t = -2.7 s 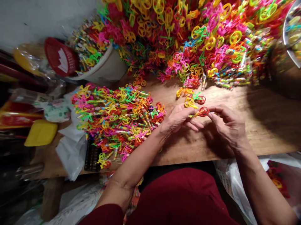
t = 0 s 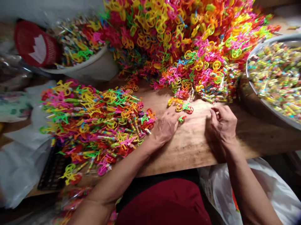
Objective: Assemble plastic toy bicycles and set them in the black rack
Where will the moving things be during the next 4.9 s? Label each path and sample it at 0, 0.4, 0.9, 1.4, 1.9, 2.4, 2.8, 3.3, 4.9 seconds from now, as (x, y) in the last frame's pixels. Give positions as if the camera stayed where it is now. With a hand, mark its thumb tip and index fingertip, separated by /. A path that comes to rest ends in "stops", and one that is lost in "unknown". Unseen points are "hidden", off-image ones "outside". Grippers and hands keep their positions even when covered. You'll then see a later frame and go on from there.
green toy bicycle with yellow and red wheels: (181, 119) (174, 112) (177, 121) (180, 125) (182, 129) (184, 133) (176, 130) hidden hidden
candy tube with blue end: hidden (207, 98) (184, 122) (184, 124) (185, 129) (187, 132) (180, 129) hidden hidden
tangled orange and green toy bicycles: (181, 106) (181, 106) (181, 106) (181, 106) (181, 106) (181, 106) (181, 106) (181, 106) (187, 126)
multicolored candy tube: hidden hidden (202, 105) (202, 105) (202, 105) (202, 105) (202, 105) (202, 105) (211, 110)
left hand: (176, 120)/(180, 116) (171, 112)/(175, 112) (174, 122)/(180, 121) (180, 124)/(186, 124) (183, 129)/(186, 130) (189, 130)/(185, 133) (177, 121)/(175, 129) (121, 97)/(116, 85) (182, 124)/(183, 123)
right hand: (211, 111)/(209, 110) (205, 102)/(207, 103) (185, 124)/(182, 121) (185, 126)/(184, 124) (187, 131)/(186, 129) (191, 135)/(186, 134) (182, 134)/(180, 129) (205, 112)/(202, 110) (202, 117)/(203, 113)

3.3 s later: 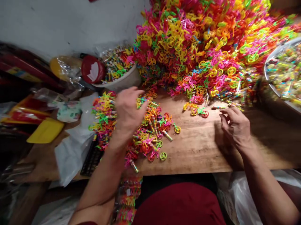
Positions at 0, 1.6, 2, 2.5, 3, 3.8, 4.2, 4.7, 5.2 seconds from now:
tangled orange and green toy bicycles: (196, 110) (204, 128) (203, 124) (200, 131) (198, 136) (198, 144) (144, 106) hidden hidden
multicolored candy tube: (219, 108) (228, 111) (213, 117) (203, 122) (200, 126) (198, 133) hidden hidden hidden
left hand: (147, 101)/(145, 92) (198, 126)/(199, 125) (204, 119)/(201, 117) (200, 123)/(199, 126) (197, 127)/(199, 131) (199, 134)/(197, 136) (155, 107)/(150, 105) (190, 105)/(189, 99) (184, 104)/(186, 107)
right hand: (222, 115)/(219, 113) (219, 118)/(220, 114) (211, 122)/(211, 120) (204, 125)/(201, 123) (202, 129)/(201, 127) (202, 137)/(200, 137) (210, 123)/(207, 117) (222, 117)/(220, 115) (230, 107)/(233, 105)

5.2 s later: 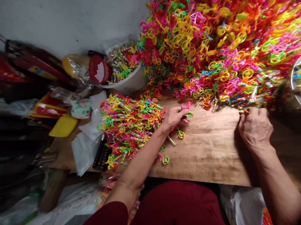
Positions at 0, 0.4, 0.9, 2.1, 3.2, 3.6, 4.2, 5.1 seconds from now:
pink toy bicycle with red and green wheels: (187, 108) (194, 121) (204, 133) (199, 136) hidden hidden hidden hidden
multicolored candy tube: (244, 112) (221, 121) (209, 136) (203, 139) hidden hidden hidden hidden
orange toy bicycle with yellow and red wheels: hidden hidden hidden hidden (205, 101) (220, 122) (203, 122) (198, 133)
left hand: (189, 110)/(191, 113) (194, 124)/(196, 125) (208, 134)/(207, 136) (202, 133)/(195, 137) (197, 104)/(196, 103) (204, 122)/(203, 121) (206, 123)/(206, 124) (201, 135)/(201, 138)
right hand: (241, 115)/(244, 113) (222, 125)/(220, 122) (210, 138)/(208, 133) (205, 142)/(202, 136) (207, 107)/(209, 108) (219, 130)/(219, 128) (239, 123)/(238, 120) (208, 139)/(205, 134)

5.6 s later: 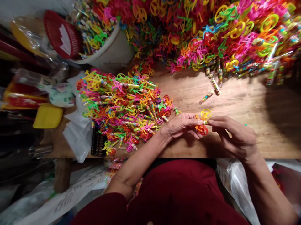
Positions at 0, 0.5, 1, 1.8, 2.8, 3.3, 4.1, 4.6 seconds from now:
orange toy bicycle with yellow and red wheels: (203, 122) (136, 92) hidden hidden hidden hidden hidden hidden
multicolored candy tube: (206, 122) (142, 96) hidden hidden hidden hidden hidden hidden
orange toy bicycle with pink and lime wheels: hidden hidden hidden hidden (213, 106) (211, 111) (213, 122) (132, 88)
multicolored candy tube: (206, 97) (206, 97) (204, 96) hidden (209, 107) (214, 112) (217, 122) (141, 98)
candy tube with yellow end: (215, 86) (215, 86) (214, 84) hidden hidden (232, 120) (235, 133) (229, 123)
left hand: (208, 123)/(205, 124) (135, 98)/(132, 98) (177, 81)/(177, 83) (178, 61)/(180, 59) (216, 101)/(211, 109) (212, 114)/(211, 114) (213, 125)/(212, 124) (136, 93)/(135, 92)
right hand: (217, 129)/(206, 124) (215, 111)/(213, 102) (209, 91)/(215, 91) (221, 89)/(213, 91) (213, 113)/(208, 105) (217, 115)/(213, 112) (225, 130)/(214, 125) (214, 120)/(212, 112)

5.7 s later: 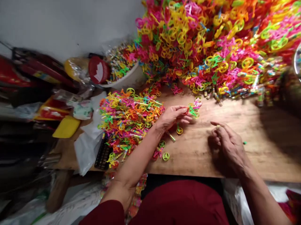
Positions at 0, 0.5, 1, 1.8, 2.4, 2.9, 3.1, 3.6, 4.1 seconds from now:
candy tube with yellow end: (218, 127) (219, 128) (218, 125) (210, 135) (211, 139) hidden hidden hidden hidden
green toy bicycle with lime and red wheels: (192, 111) (204, 123) (205, 127) (206, 132) (208, 137) hidden hidden hidden hidden
left hand: (188, 110)/(189, 110) (201, 126)/(203, 126) (210, 129)/(204, 127) (208, 133)/(207, 135) (213, 138)/(206, 140) unknown
right hand: (219, 128)/(213, 123) (211, 126)/(210, 126) (213, 124)/(211, 126) (212, 137)/(210, 134) (214, 143)/(209, 141) (210, 137)/(207, 133) (208, 137)/(206, 134) (250, 120)/(244, 119) (252, 100)/(252, 99)

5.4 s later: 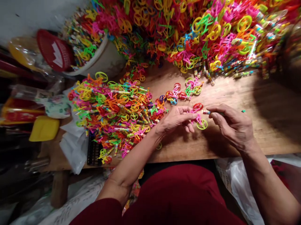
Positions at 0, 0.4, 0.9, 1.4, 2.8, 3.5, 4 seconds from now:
pink toy bicycle with red and lime wheels: (199, 116) (202, 122) (207, 128) (206, 132) hidden hidden hidden
multicolored candy tube: (207, 112) (206, 119) (210, 126) (210, 131) hidden hidden hidden
pink toy bicycle with red and blue wheels: (175, 94) (175, 94) (175, 94) (175, 94) (175, 94) (168, 86) (173, 91)
green toy bicycle with red wheel: (187, 94) (187, 94) (187, 94) (187, 94) (187, 94) (182, 98) (178, 101)
left hand: (206, 116)/(196, 118) (209, 119)/(200, 122) (211, 126)/(204, 129) (212, 132)/(206, 134) (170, 93)/(162, 84) (165, 83)/(170, 88) (169, 88)/(171, 86)
right hand: (213, 114)/(205, 112) (212, 121)/(203, 119) (212, 131)/(205, 126) (213, 136)/(205, 130) (211, 119)/(209, 118) (240, 79)/(241, 81) (199, 97)/(198, 90)

